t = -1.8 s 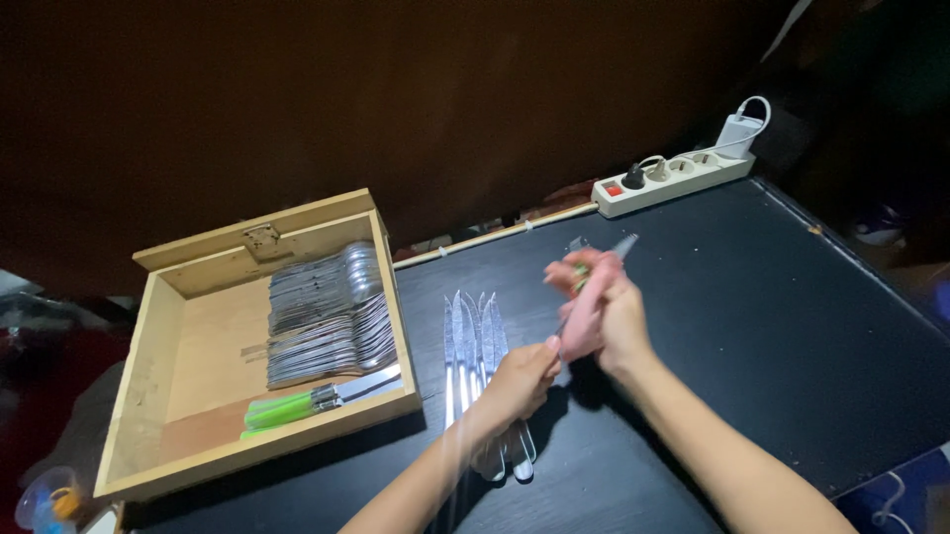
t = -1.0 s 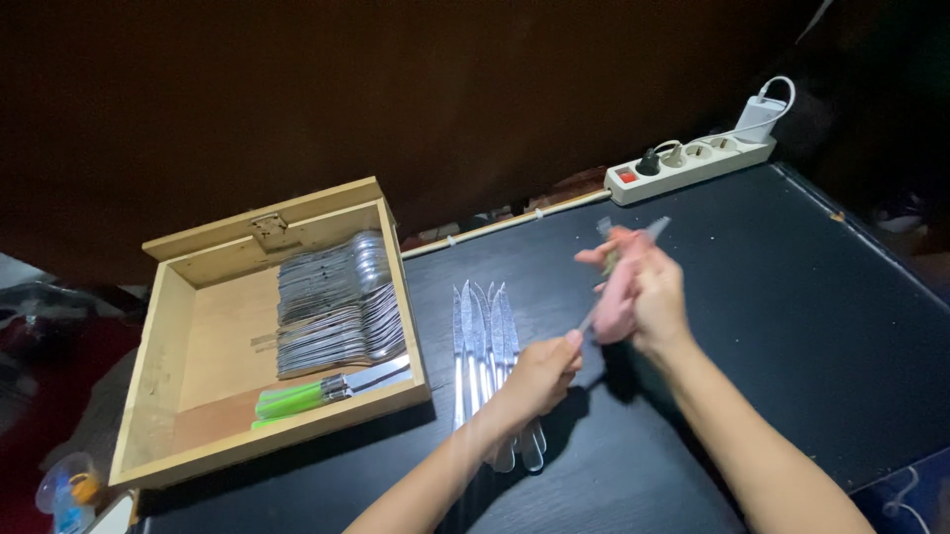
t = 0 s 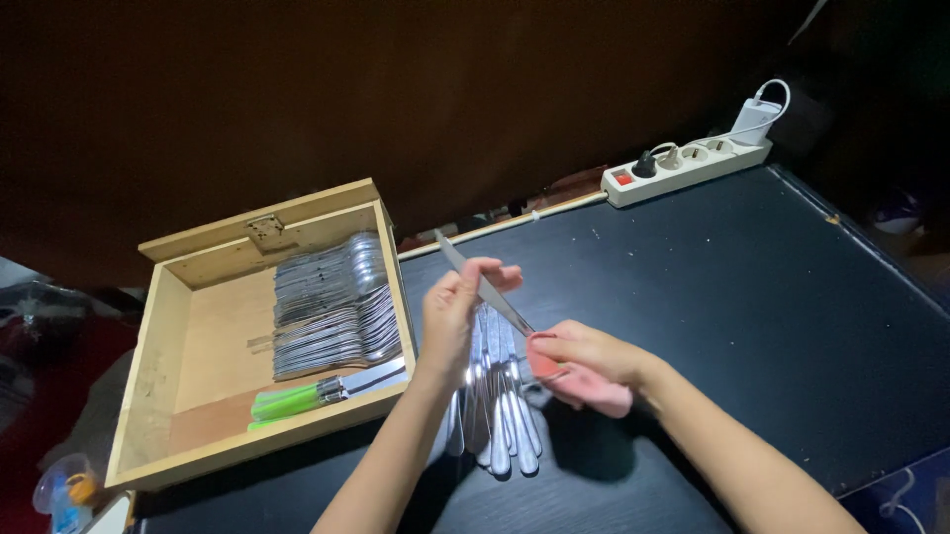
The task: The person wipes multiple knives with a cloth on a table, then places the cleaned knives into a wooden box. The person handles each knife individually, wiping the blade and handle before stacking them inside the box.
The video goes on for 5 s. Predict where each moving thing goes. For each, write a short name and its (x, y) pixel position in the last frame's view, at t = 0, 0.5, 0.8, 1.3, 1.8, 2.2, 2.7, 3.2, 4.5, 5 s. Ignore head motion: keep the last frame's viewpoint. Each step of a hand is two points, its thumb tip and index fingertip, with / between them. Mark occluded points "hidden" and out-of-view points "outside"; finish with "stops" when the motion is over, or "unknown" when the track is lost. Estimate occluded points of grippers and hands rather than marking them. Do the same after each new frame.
pink cloth: (579, 381) (543, 380) (577, 374) (545, 405) (580, 303) (597, 283) stops
steel table knife: (502, 306) (487, 300) (506, 295) (458, 310) (354, 322) (394, 304) (219, 310) (219, 332) (216, 350) (218, 331)
steel table knife: hidden hidden hidden hidden hidden hidden hidden hidden (571, 358) (561, 311)
left hand: (466, 260)/(495, 271) (454, 256)/(482, 261) (490, 258)/(521, 271) (416, 263)/(446, 275) (279, 290)/(313, 279) (369, 300)/(391, 285) (206, 306)/(212, 294) (210, 330)/(215, 333) (231, 343)/(214, 332) (230, 319)/(223, 314)
right hand: (528, 339)/(557, 383) (527, 350)/(521, 360) (533, 350)/(540, 379) (526, 369)/(509, 379) (600, 317)/(585, 263) (435, 336)/(427, 358) (426, 397)/(404, 380) (535, 395)/(519, 369) (609, 382)/(601, 373) (603, 354)/(598, 351)

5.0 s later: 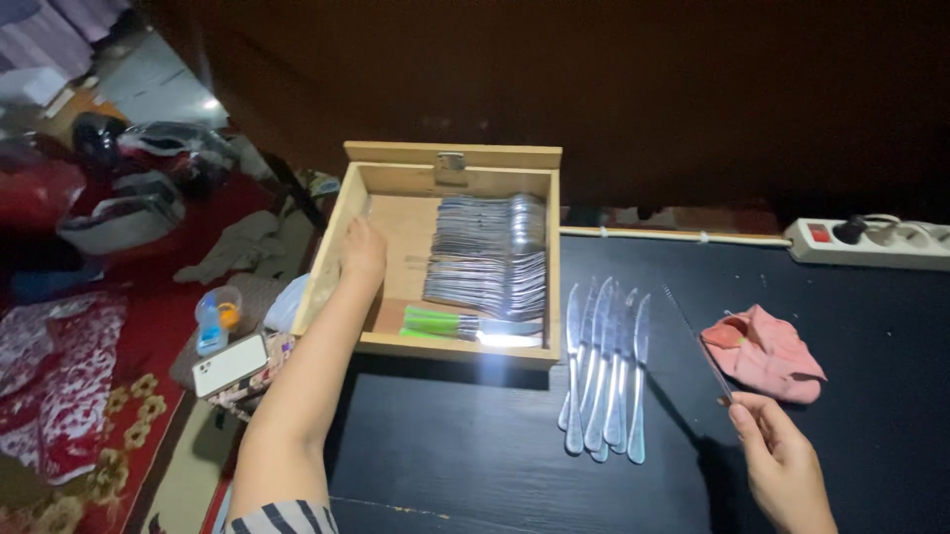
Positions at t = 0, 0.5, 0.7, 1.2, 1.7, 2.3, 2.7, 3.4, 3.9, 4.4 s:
steel table knife: (708, 357) (545, 254) (420, 248) (395, 266) (378, 251) (373, 252) (366, 259) stops
steel table knife: hidden hidden hidden hidden hidden hidden hidden (673, 375) (683, 380) (701, 387)
left hand: (371, 239)/(365, 232) (322, 277)/(328, 265) (326, 281)/(334, 271) (329, 284)/(341, 281) (329, 280)/(340, 273) (329, 281)/(344, 281) (333, 295)/(341, 293) (316, 294)/(330, 286) (321, 293)/(336, 286) (322, 290)/(336, 281)
right hand: (737, 414)/(727, 407) (554, 253)/(548, 251) (457, 212)/(461, 217) (407, 232)/(411, 233) (388, 222)/(380, 219) (387, 220)/(385, 218) (592, 270)/(582, 270) (682, 411)/(686, 384) (694, 402)/(710, 394) (697, 397)/(706, 406)

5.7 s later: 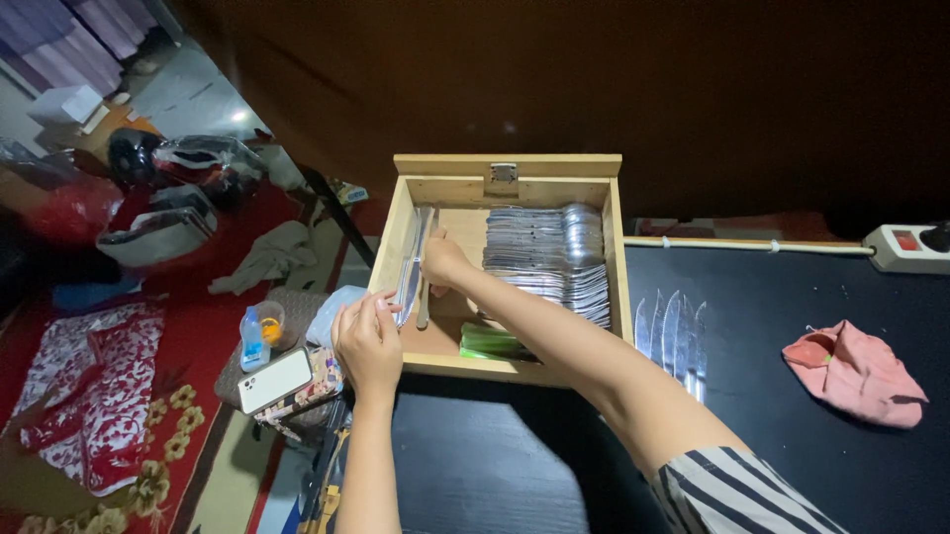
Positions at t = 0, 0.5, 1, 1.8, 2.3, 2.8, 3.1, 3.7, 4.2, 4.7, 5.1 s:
steel table knife: hidden hidden hidden (688, 409) (710, 386) (702, 293) (550, 268) (472, 243) (466, 250) (449, 263) (442, 260)
left hand: (383, 301)/(396, 293) (380, 305)/(394, 298) (381, 311)/(393, 307) (378, 309)/(390, 301) (381, 308)/(393, 304) (387, 301)/(393, 301) (381, 302)/(393, 300) (386, 301)/(399, 299) (376, 303)/(366, 282) (379, 300)/(372, 279) (382, 301)/(377, 279)
right hand: (418, 271)/(444, 234) (417, 263)/(443, 232) (660, 319)/(668, 320) (666, 427)/(700, 375) (725, 425)/(718, 389) (727, 336)/(715, 308) (579, 276)/(578, 271) (475, 248)/(481, 254) (483, 231)/(479, 232) (458, 247)/(452, 245) (454, 242)/(449, 237)

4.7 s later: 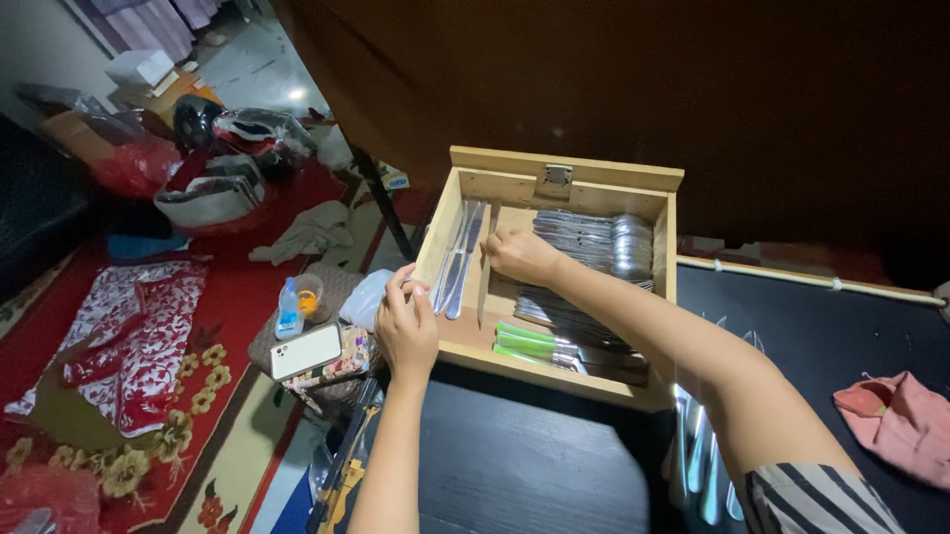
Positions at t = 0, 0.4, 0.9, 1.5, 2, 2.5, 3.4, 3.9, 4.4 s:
steel table knife: hidden hidden (773, 464) (771, 453) (799, 451) (827, 384) (532, 262) (488, 265) (485, 263)
left hand: (418, 289)/(415, 267) (422, 290)/(420, 268) (423, 291)/(428, 275) (413, 296)/(422, 285) (416, 292)/(427, 283) stops
right hand: (499, 249)/(494, 246) (496, 244)/(492, 238) (564, 246)/(552, 235) (748, 472)/(771, 441) (788, 484)/(804, 490) (823, 401)/(807, 392) (518, 264)/(529, 252) (475, 269)/(490, 268) (467, 272)/(496, 249)

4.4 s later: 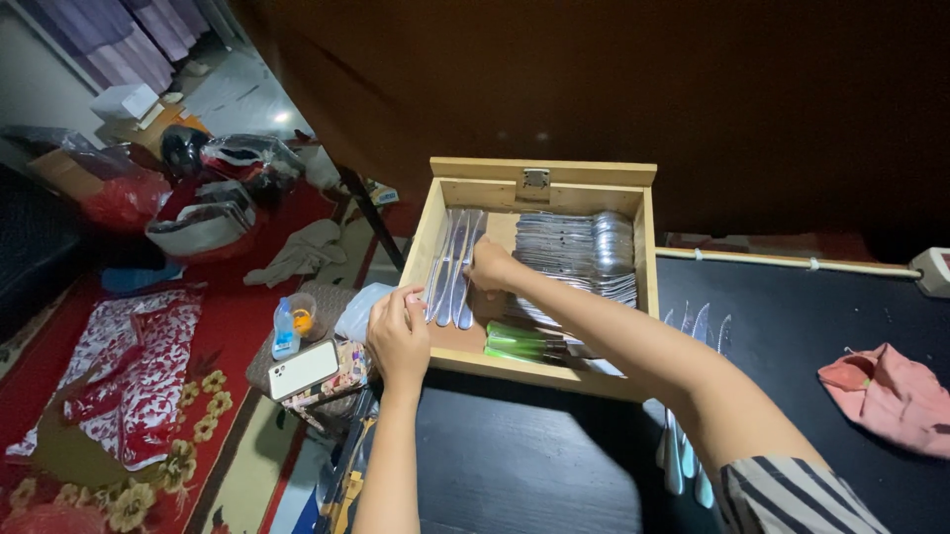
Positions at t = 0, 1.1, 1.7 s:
steel table knife: hidden (753, 413) (781, 397)
right hand: (457, 281)/(484, 256) (747, 435)/(767, 426) (771, 395)/(782, 396)

